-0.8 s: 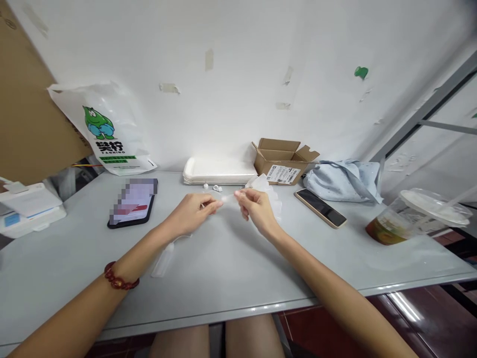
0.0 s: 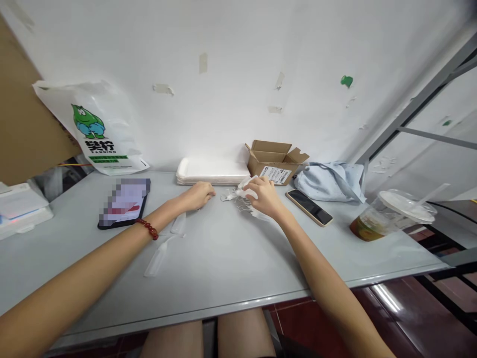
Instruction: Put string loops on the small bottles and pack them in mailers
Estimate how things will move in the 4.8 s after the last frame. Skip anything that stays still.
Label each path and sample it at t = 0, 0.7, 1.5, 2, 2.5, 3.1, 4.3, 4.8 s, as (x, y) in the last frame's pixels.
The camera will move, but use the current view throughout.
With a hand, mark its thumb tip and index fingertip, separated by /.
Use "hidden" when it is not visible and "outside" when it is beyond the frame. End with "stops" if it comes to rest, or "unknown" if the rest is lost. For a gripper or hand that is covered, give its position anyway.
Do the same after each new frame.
small translucent bottle: hidden (178, 222) (207, 218) (209, 217) (211, 214) (219, 205) (223, 204) (218, 202)
white needle-tip cap: (195, 190) (184, 191) (185, 197) (195, 200) (200, 203) (210, 202) stops
left hand: (214, 196)/(216, 200) (189, 191)/(186, 189) (189, 198)/(190, 201) (201, 203)/(198, 209) (201, 206)/(209, 202) (211, 203)/(214, 205) (217, 204)/(213, 216) (214, 199)/(209, 215)
right hand: (249, 195)/(243, 191) (196, 226)/(187, 218) (203, 224)/(201, 220) (206, 220)/(205, 214) (213, 224)/(208, 222) (221, 205)/(225, 204) (224, 198)/(229, 202) (222, 196)/(225, 199)

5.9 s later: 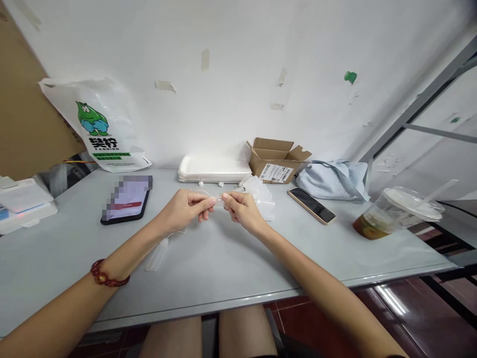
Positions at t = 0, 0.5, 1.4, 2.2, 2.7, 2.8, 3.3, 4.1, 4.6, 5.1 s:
small translucent bottle: (221, 200) (231, 195) hidden hidden hidden hidden hidden hidden hidden hidden
small translucent bottle: (166, 221) (166, 221) (214, 193) (218, 202) (227, 199) (229, 195) (230, 195) (223, 197) stops
white needle-tip cap: (215, 200) (223, 192) hidden hidden hidden hidden hidden hidden hidden hidden
white needle-tip cap: (201, 183) (201, 183) (201, 183) (201, 183) (201, 183) (201, 184) (208, 183) (216, 197) stops
left hand: (218, 200)/(211, 216) (201, 197)/(197, 205) (213, 199)/(209, 192) (217, 195)/(220, 198) (206, 190)/(207, 191) (204, 189)/(203, 188) (210, 185)/(205, 192) (219, 196)/(216, 204) (218, 196)/(214, 207) (220, 195)/(215, 207)
right hand: (223, 193)/(226, 207) (228, 192)/(228, 197) (216, 204)/(217, 193) (216, 208)/(217, 194) (223, 201)/(222, 191) (225, 199)/(225, 190) (226, 199)/(225, 189) (226, 201)/(222, 195) stops

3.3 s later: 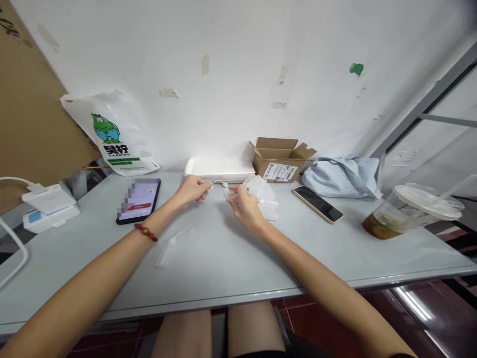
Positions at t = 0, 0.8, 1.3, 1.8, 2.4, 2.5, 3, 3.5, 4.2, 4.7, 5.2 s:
small translucent bottle: (232, 195) (225, 198) (225, 199) (225, 199) (224, 202) (223, 202) (227, 197) (222, 195) (224, 196) (234, 194) (236, 198)
white needle-tip cap: (211, 184) (217, 198) (218, 198) (218, 198) (217, 203) (216, 202) (219, 197) (215, 194) (217, 196) (227, 194) (229, 195)
white needle-tip cap: (225, 185) (225, 185) (225, 185) (225, 185) (225, 185) (225, 185) (225, 185) (225, 185) (225, 185) (225, 185) (209, 186)
left hand: (213, 186)/(209, 193) (221, 197)/(219, 204) (221, 197)/(217, 207) (222, 196)/(218, 208) (222, 198)/(221, 207) (222, 198)/(222, 206) (222, 200)/(224, 202) (219, 190)/(212, 207) (220, 195)/(219, 202) (217, 190)/(223, 187) unknown
right hand: (228, 199)/(227, 189) (228, 201)/(225, 196) (229, 203)/(226, 195) (227, 204)/(225, 195) (223, 205)/(222, 196) (223, 204)/(222, 195) (224, 200)/(225, 192) (223, 200)/(223, 192) (227, 194)/(227, 203) (236, 199)/(235, 195) (238, 202)/(237, 198)

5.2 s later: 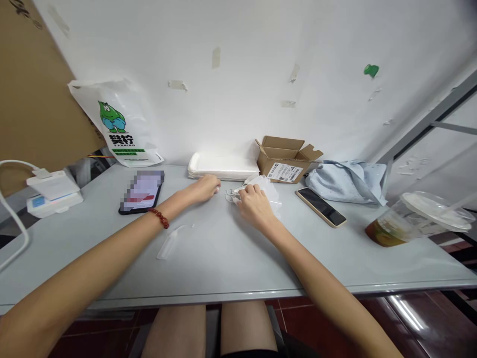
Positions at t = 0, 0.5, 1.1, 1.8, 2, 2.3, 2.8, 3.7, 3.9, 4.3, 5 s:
small translucent bottle: (167, 245) (168, 244) (195, 220) (226, 188) (226, 187) (219, 191) (221, 191) (217, 195) stops
white needle-tip cap: (211, 182) (194, 183) (194, 177) (194, 254) (194, 254) (207, 220) (217, 178) (211, 182) (213, 182) (212, 183) (215, 188)
right hand: (241, 201)/(240, 196) (165, 282)/(158, 251) (193, 240)/(191, 234) (222, 201)/(225, 199) (224, 199)/(226, 199) (221, 201)/(226, 201) (223, 198)/(231, 197) (220, 201)/(227, 199) stops

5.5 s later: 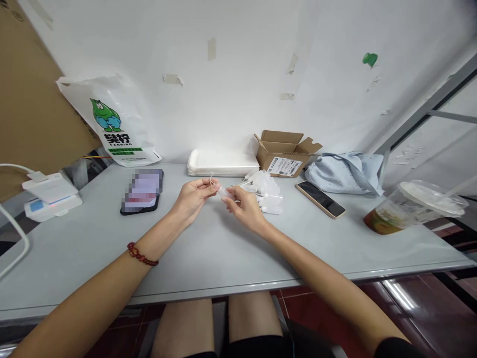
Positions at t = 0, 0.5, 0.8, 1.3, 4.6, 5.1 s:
white needle-tip cap: (218, 187) (219, 187) (220, 187) (221, 189) (213, 198) (218, 202)
left hand: (222, 184)/(219, 184) (222, 185)/(215, 177) (221, 185)/(214, 175) (222, 188)/(211, 178) unknown
right hand: (221, 199)/(225, 195) (225, 193)/(222, 200) (226, 194)/(225, 202) (226, 193)/(222, 201) (222, 200)/(217, 203) (226, 206)/(222, 205)

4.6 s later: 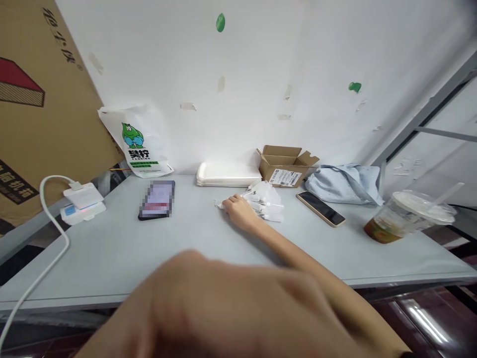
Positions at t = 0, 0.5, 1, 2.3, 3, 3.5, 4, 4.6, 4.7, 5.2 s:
small translucent bottle: (225, 206) (230, 210) (240, 199) (241, 202) (242, 202) (241, 203) (240, 205) (244, 201) (244, 202) (227, 195)
white needle-tip cap: (220, 206) (224, 210) (234, 197) (235, 200) (237, 201) (236, 201) (236, 204) (240, 200) (241, 201) (216, 194)
right hand: (228, 209)/(223, 211) (231, 214)/(228, 213) (238, 199)/(234, 198) (239, 195)/(242, 208) (240, 194)/(245, 207) (240, 195)/(245, 208) (239, 195)/(248, 208) (243, 190)/(251, 205) (243, 190)/(252, 205) (251, 187)/(251, 191)

